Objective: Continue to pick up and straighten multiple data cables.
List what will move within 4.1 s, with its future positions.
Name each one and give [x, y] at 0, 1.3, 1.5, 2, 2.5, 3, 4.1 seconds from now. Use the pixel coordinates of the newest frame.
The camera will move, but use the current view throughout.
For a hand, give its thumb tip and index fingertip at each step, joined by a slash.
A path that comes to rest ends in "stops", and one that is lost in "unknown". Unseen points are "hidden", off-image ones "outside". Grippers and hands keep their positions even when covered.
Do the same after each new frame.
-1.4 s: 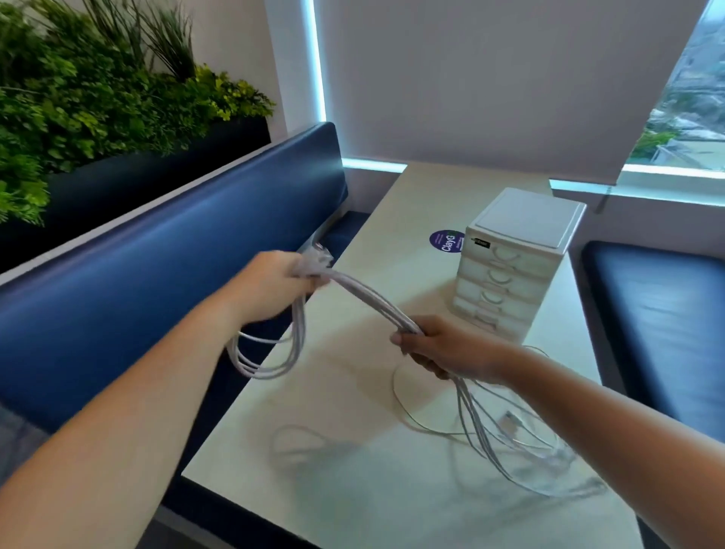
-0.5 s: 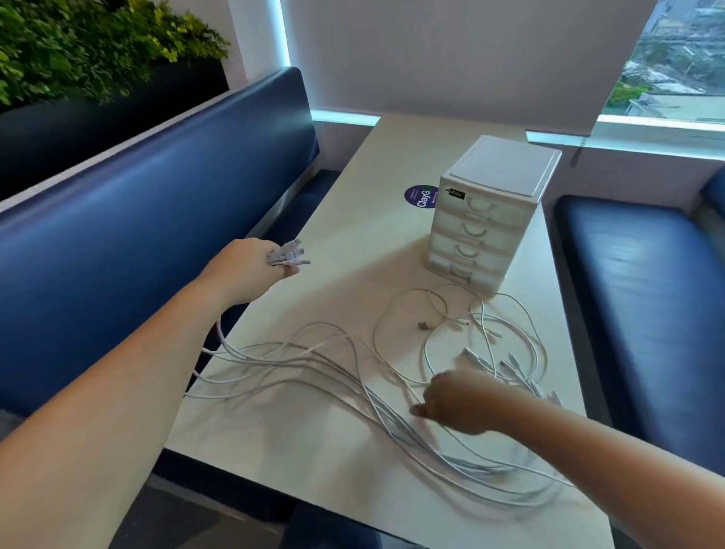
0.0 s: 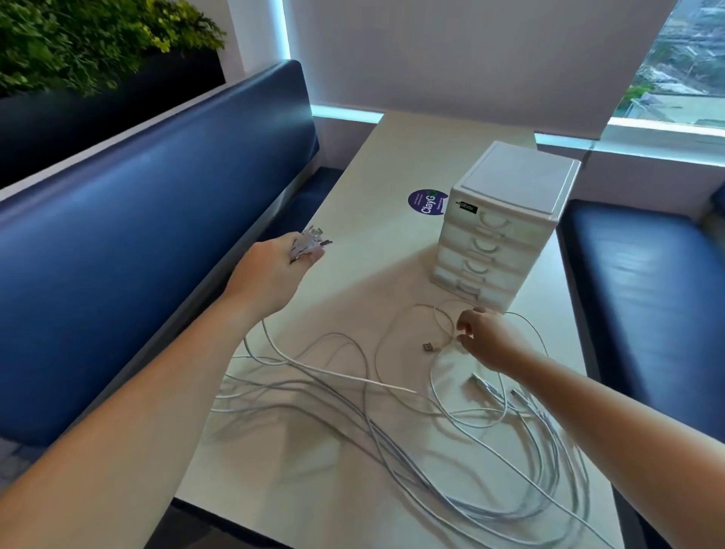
bundle of white data cables: [317, 387] [323, 387] [327, 388] [331, 387] [333, 391] [332, 396] [326, 396]
white data cable: [434, 379] [439, 376] [440, 373] [451, 373] [445, 383] [447, 398] [370, 343]
left hand: [319, 243]/[311, 257] [341, 257]/[340, 260] [343, 259]/[345, 263] [363, 257]/[351, 279] [349, 240]/[356, 268] [362, 246]/[370, 249] [343, 233]/[351, 248]
right hand: [461, 332]/[459, 325] [460, 332]/[437, 325] [444, 320]/[436, 313] [411, 266]/[398, 277] [371, 275]/[364, 260] [355, 288]/[361, 285] [354, 305]/[370, 325]

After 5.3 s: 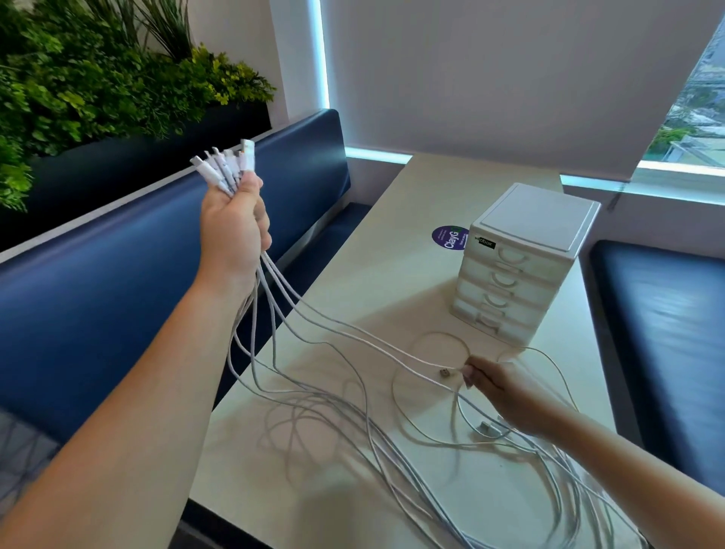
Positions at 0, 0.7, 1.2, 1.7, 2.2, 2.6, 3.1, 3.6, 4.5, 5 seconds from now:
bundle of white data cables: [312, 393] [322, 397] [315, 389] [317, 390] [328, 400] [320, 394] [313, 386] [312, 390] [318, 389] [326, 396]
white data cable: [436, 366] [412, 302] [402, 289] [398, 311] [436, 313] [391, 333] [384, 344] [424, 367] [419, 320] [410, 339]
left hand: [249, 176]/[254, 188] [393, 288]/[385, 298] [307, 209]/[288, 230] [306, 210]/[312, 215] [404, 268]/[415, 282] [351, 227]/[354, 247] [324, 205]/[329, 223] [302, 194]/[308, 216] [336, 226]/[320, 244] [361, 273]/[372, 257]
right hand: [465, 367]/[471, 386] [424, 303]/[433, 320] [479, 348]/[492, 369] [469, 357]/[491, 376] [422, 296]/[442, 301] [492, 306]/[458, 299] [412, 350]/[408, 360] [473, 368]/[471, 381] [477, 387]/[490, 385] [444, 382]/[476, 394]

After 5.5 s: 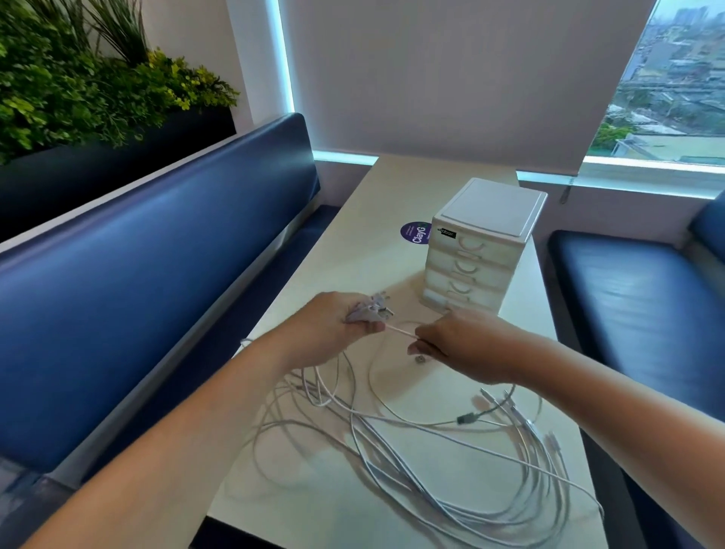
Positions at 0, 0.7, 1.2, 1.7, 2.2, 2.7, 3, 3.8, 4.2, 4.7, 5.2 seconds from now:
bundle of white data cables: [346, 410] [311, 391] [296, 393] [280, 396] [274, 372] [290, 380] [311, 386] [343, 383] [353, 392] [357, 406] [366, 409]
white data cable: [402, 332] [388, 352] [406, 416] [369, 401] hidden hidden hidden hidden hidden hidden hidden
cream USB cable: [425, 423] [425, 423] [425, 423] [425, 423] [425, 423] [425, 423] [425, 423] [425, 423] [425, 423] [450, 420] [454, 412]
left hand: [384, 322]/[375, 323] [314, 281]/[324, 270] [297, 267]/[310, 281] [241, 206]/[247, 244] [247, 192]/[251, 236] [256, 207]/[261, 244] [306, 226]/[305, 256] [355, 265]/[351, 285] [362, 283]/[360, 304] [369, 304]/[367, 321] [370, 306]/[371, 324]
right hand: [406, 343]/[426, 345] [447, 410]/[475, 422] [489, 423]/[515, 438] [444, 398]/[439, 383] [263, 404]/[276, 352] [333, 410]/[333, 409] [409, 364]/[402, 362] [486, 377]/[468, 362] [482, 382]/[466, 356] [465, 365]/[453, 371] [421, 341]/[413, 339]

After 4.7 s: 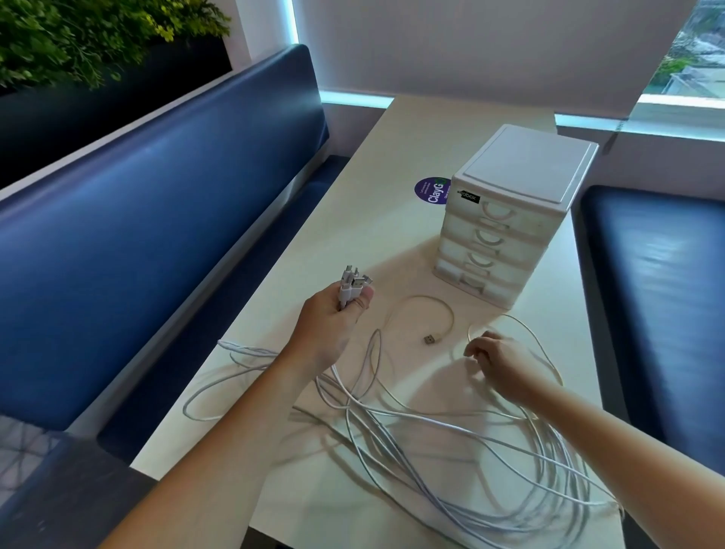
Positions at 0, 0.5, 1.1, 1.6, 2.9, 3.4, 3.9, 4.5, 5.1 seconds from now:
bundle of white data cables: [351, 405] [361, 413] [356, 424] [360, 433] [349, 427] [352, 427] [341, 430] [306, 431] [278, 399]
cream USB cable: [459, 413] [463, 420] [438, 462] [419, 483] [416, 482] [421, 488] [425, 516] [414, 544] [383, 353]
left hand: [370, 286]/[366, 307] [369, 293]/[370, 311] [343, 295]/[368, 306] [332, 300]/[360, 308] [316, 288]/[333, 295] [345, 298]/[340, 312] [322, 278]/[329, 301] [269, 239]/[266, 280] [136, 152]/[140, 191]
right hand: [480, 350]/[465, 355] [430, 327]/[420, 326] [374, 320]/[366, 309] [356, 336]/[356, 322] [349, 348]/[365, 383] [346, 360]/[366, 393] [346, 365]/[367, 400] [358, 365]/[384, 399] [433, 334]/[454, 364]

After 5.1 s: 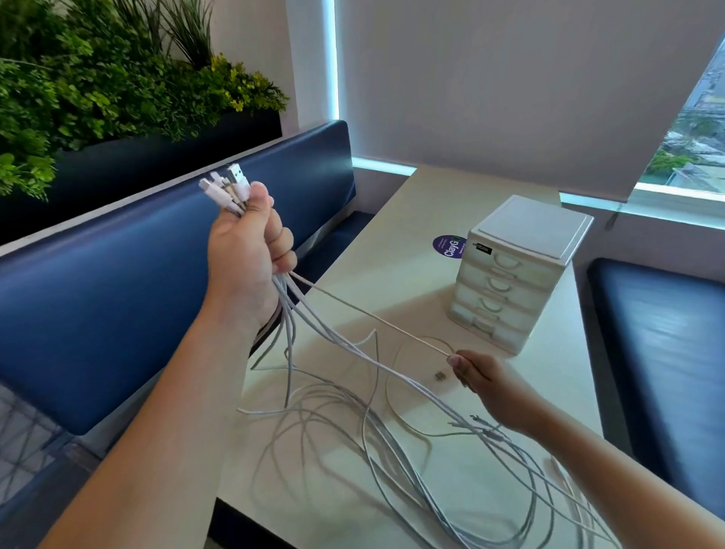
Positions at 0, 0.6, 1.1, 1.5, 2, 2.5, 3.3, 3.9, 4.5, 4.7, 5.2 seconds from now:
bundle of white data cables: [328, 379] [364, 398] [350, 384] [326, 376] [346, 377] [375, 412] [345, 382] [330, 370] [332, 372] [356, 402] [361, 414]
cream USB cable: [419, 340] [424, 313] [436, 321] [406, 318] [407, 340] [431, 340] [406, 298] [403, 298] [389, 351] [393, 361] [413, 361]
left hand: [260, 187]/[261, 211] [416, 297]/[399, 317] [362, 254]/[335, 273] [294, 231]/[284, 244] [322, 222]/[334, 231] [424, 329]/[404, 338] [363, 252]/[342, 261] [346, 222]/[328, 233] [341, 254]/[346, 253] [378, 306]/[381, 308] [410, 350]/[404, 359]
right hand: [450, 356]/[467, 383] [427, 304]/[447, 330] [470, 344]/[490, 373] [490, 371]/[509, 395] [466, 373]/[496, 393] [434, 334]/[460, 354] [442, 331]/[461, 361] [448, 351]/[467, 375] [457, 397]/[483, 421] [440, 389]/[466, 415] [415, 362]/[436, 395]

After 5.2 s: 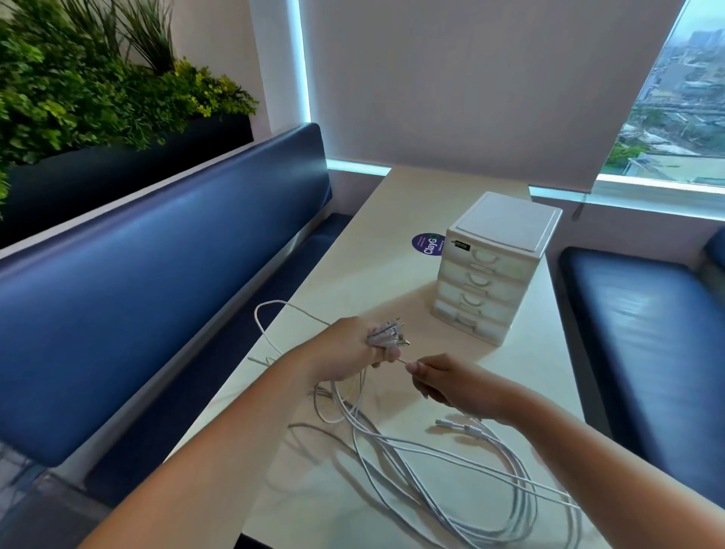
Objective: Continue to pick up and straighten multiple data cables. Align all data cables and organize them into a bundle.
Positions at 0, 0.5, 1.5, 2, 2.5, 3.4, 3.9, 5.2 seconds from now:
bundle of white data cables: [353, 419] [359, 416] [359, 419] [364, 418] [360, 421] [344, 411] [334, 408] [327, 373]
cream USB cable: [402, 361] [401, 350] [396, 357] [397, 347] [401, 337] [400, 389] [372, 391] hidden
left hand: [398, 350]/[393, 360] [396, 342]/[381, 352] [378, 350]/[361, 361] [365, 331]/[350, 348] [373, 329]/[351, 349] [342, 286]/[348, 303] [327, 264]/[318, 299] [359, 237]/[341, 271]
right hand: [403, 362]/[426, 393] [405, 352]/[412, 381] [409, 360]/[433, 394] [413, 358]/[421, 368] [427, 337]/[433, 358] [461, 373]/[467, 401] [403, 376]/[397, 351] [292, 376]/[289, 318]

